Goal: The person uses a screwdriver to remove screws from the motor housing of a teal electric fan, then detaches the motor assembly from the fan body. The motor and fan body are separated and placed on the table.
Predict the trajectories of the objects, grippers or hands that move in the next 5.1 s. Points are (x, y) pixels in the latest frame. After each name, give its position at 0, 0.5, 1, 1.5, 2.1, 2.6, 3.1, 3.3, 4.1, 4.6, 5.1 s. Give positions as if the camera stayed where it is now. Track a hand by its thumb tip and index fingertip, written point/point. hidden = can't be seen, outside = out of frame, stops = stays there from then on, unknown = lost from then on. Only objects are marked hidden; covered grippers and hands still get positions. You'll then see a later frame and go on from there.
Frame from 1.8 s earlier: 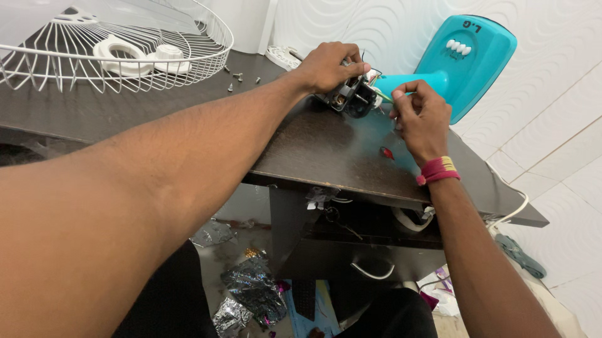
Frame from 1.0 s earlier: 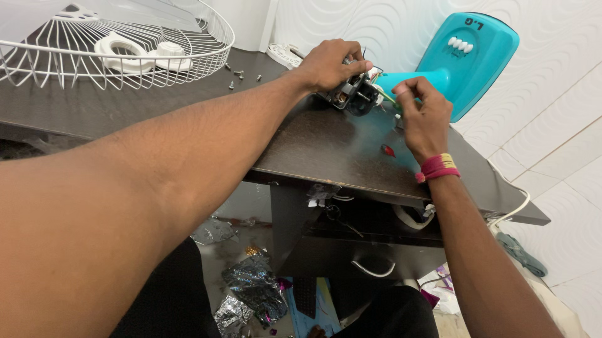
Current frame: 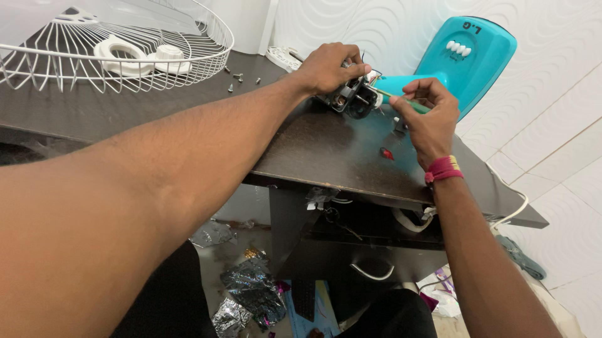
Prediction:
green screwdriver: (403, 101) (401, 101) (393, 104) (396, 103) (405, 84) (400, 76) (398, 69) (400, 68) (404, 68) (401, 68) (406, 64)
right hand: (391, 97)/(404, 91) (401, 93)/(405, 92) (401, 91)/(394, 101) (392, 104)/(391, 96) (383, 79)/(382, 85) (374, 81)/(377, 89) (375, 78)/(384, 88) (373, 81)/(383, 95) (374, 83)/(381, 93) (377, 82)/(381, 92) (375, 83)/(381, 87)

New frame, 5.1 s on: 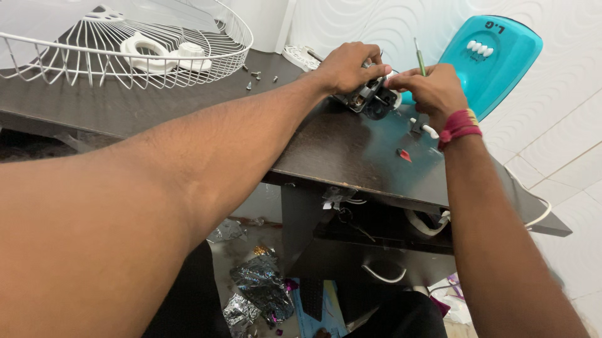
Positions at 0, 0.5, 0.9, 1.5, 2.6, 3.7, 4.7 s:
green screwdriver: (421, 64) (418, 66) (391, 33) (262, 57) (405, 103) (433, 91) (435, 70)
metal fan motor with black gearbox: (369, 96) (369, 95) (368, 95) (381, 91) (370, 93) (378, 54) (365, 60)
left hand: (389, 70)/(375, 68) (390, 71)/(375, 67) (387, 70)/(380, 60) (391, 72)/(375, 67) (380, 59)/(375, 61) (386, 60)/(360, 31) (377, 28)/(366, 40)
right hand: (389, 83)/(396, 87) (391, 82)/(397, 90) (355, 54)/(359, 43) (260, 87)/(260, 72) (379, 110)/(384, 103) (463, 62)/(424, 76) (437, 62)/(449, 60)

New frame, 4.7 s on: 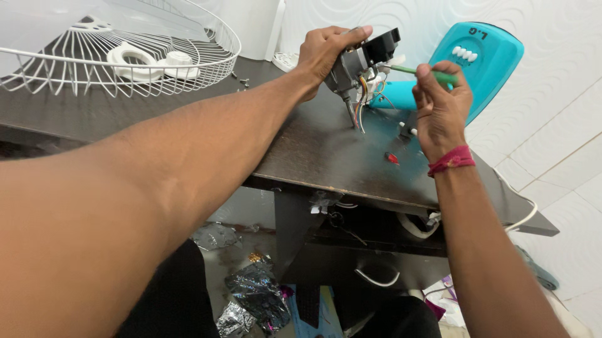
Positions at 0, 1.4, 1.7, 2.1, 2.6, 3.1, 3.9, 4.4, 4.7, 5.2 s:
green screwdriver: (423, 73) (430, 40) (430, 40) (431, 39) (428, 39) (430, 40) (432, 41) (434, 41) (435, 41) (433, 47)
right hand: (425, 66)/(437, 64) (427, 28)/(453, 26) (425, 31)/(453, 23) (426, 32)/(454, 23) (421, 36)/(450, 21) (433, 28)/(451, 25) (437, 31)/(452, 23) (434, 24)/(448, 26) (432, 45)/(443, 31) (433, 34)/(449, 30)

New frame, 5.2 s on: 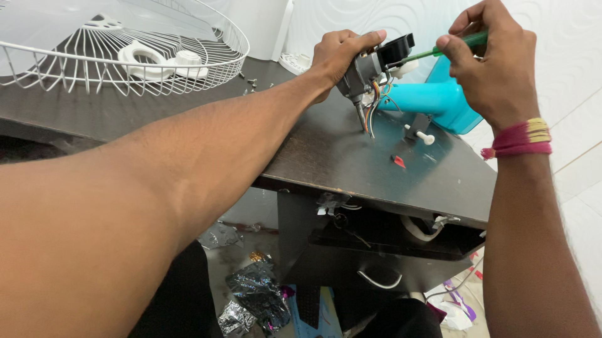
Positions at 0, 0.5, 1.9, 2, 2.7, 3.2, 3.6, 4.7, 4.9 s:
green screwdriver: (442, 49) (443, 43) (452, 52) (455, 46) (412, 145) (398, 140) stops
left hand: (379, 39)/(362, 56) (380, 39)/(365, 55) (383, 41)/(370, 53) (381, 42)/(369, 53) (387, 40)/(368, 44) stops
right hand: (442, 36)/(458, 32) (441, 33)/(464, 27) (450, 49)/(470, 30) (459, 45)/(484, 23) (396, 65)/(404, 75) (398, 66)/(402, 76) (396, 68)/(396, 73) (399, 66)/(399, 77) (399, 70)/(396, 73)

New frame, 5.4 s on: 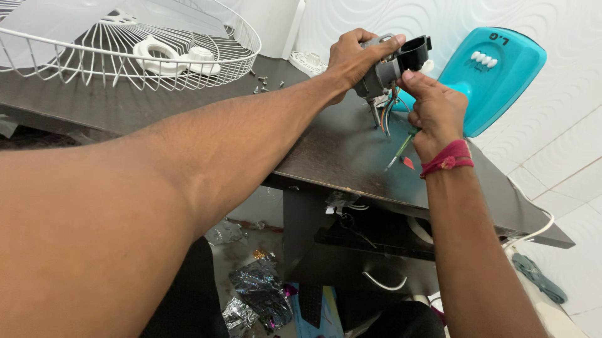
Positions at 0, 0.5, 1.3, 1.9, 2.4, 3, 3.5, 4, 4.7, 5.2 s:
metal fan motor with black gearbox: (384, 69) (383, 71) (384, 71) (382, 69) (383, 70) (381, 71) (380, 72) (398, 56) (388, 65) (382, 76)
small metal screw: hidden hidden hidden hidden hidden hidden hidden (281, 71) (256, 80) (256, 80)
right hand: (408, 74)/(406, 76) (405, 72)/(404, 76) (409, 67)/(409, 73) (406, 73)/(407, 77) (404, 69)/(402, 76) (408, 76)/(408, 80) (403, 57)/(401, 58) (287, 71)/(283, 57) (270, 77)/(263, 64) (397, 2)/(398, 3)

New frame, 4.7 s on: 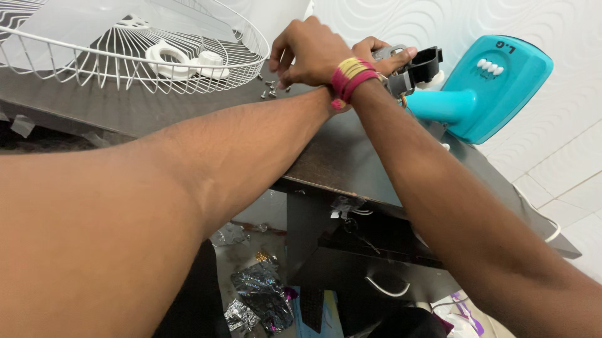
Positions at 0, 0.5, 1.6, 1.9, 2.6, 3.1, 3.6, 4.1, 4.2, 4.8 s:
green screwdriver: hidden hidden (433, 160) (429, 167) (428, 175) (413, 164) (402, 156) (384, 147) stops
metal fan motor with black gearbox: (403, 72) (395, 83) (376, 86) (366, 91) (363, 96) (355, 97) (359, 101) (365, 101) (364, 102) (328, 83)
left hand: (411, 54)/(396, 52) (414, 56)/(391, 56) (365, 28)/(373, 53) (352, 27)/(366, 58) (368, 56)/(366, 68) (372, 66)/(365, 71) (401, 66)/(385, 64) (368, 128)/(375, 94) (358, 126)/(375, 92) (324, 104)/(343, 70)
right hand: (286, 81)/(279, 69) (414, 11)/(415, 12) (417, 76)/(412, 101) (402, 88)/(393, 109) (388, 98)/(384, 110) (368, 100)/(375, 108) (386, 133)/(389, 120) (375, 128)/(376, 118) (374, 127)/(377, 119) (381, 130)/(381, 130)

